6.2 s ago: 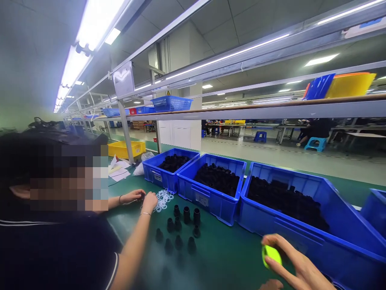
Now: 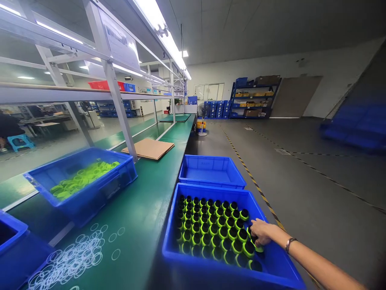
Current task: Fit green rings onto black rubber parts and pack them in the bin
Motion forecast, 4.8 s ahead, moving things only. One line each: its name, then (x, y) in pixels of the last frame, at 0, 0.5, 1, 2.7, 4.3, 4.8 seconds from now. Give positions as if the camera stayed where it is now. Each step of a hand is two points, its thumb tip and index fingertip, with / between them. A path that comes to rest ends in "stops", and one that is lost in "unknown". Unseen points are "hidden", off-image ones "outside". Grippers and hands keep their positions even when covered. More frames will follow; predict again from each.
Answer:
brown cardboard sheet: (148, 147) (148, 147) (148, 147) (150, 146) (154, 157) (130, 223)

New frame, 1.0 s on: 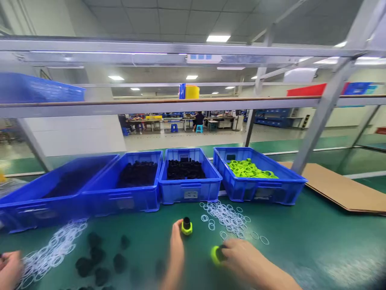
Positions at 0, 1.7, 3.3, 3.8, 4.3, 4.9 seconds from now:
brown cardboard sheet: (341, 188) (346, 184) outside outside (265, 182) (248, 195)
black rubber part with green ring: (218, 255) hidden hidden (195, 243) stops
right hand: (222, 260)/(226, 266) (352, 212)/(360, 212) outside outside outside outside

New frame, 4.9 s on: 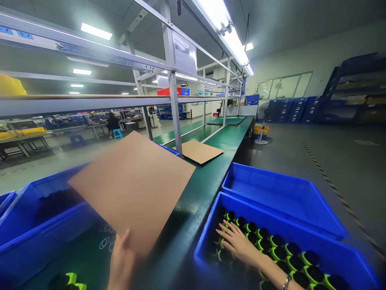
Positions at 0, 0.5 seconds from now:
right hand: (222, 241)/(216, 228) (220, 222)/(219, 212)

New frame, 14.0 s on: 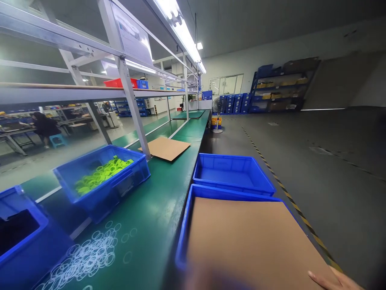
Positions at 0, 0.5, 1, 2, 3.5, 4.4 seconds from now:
brown cardboard sheet: hidden (243, 245) (239, 244) (236, 246) (241, 243) (234, 244)

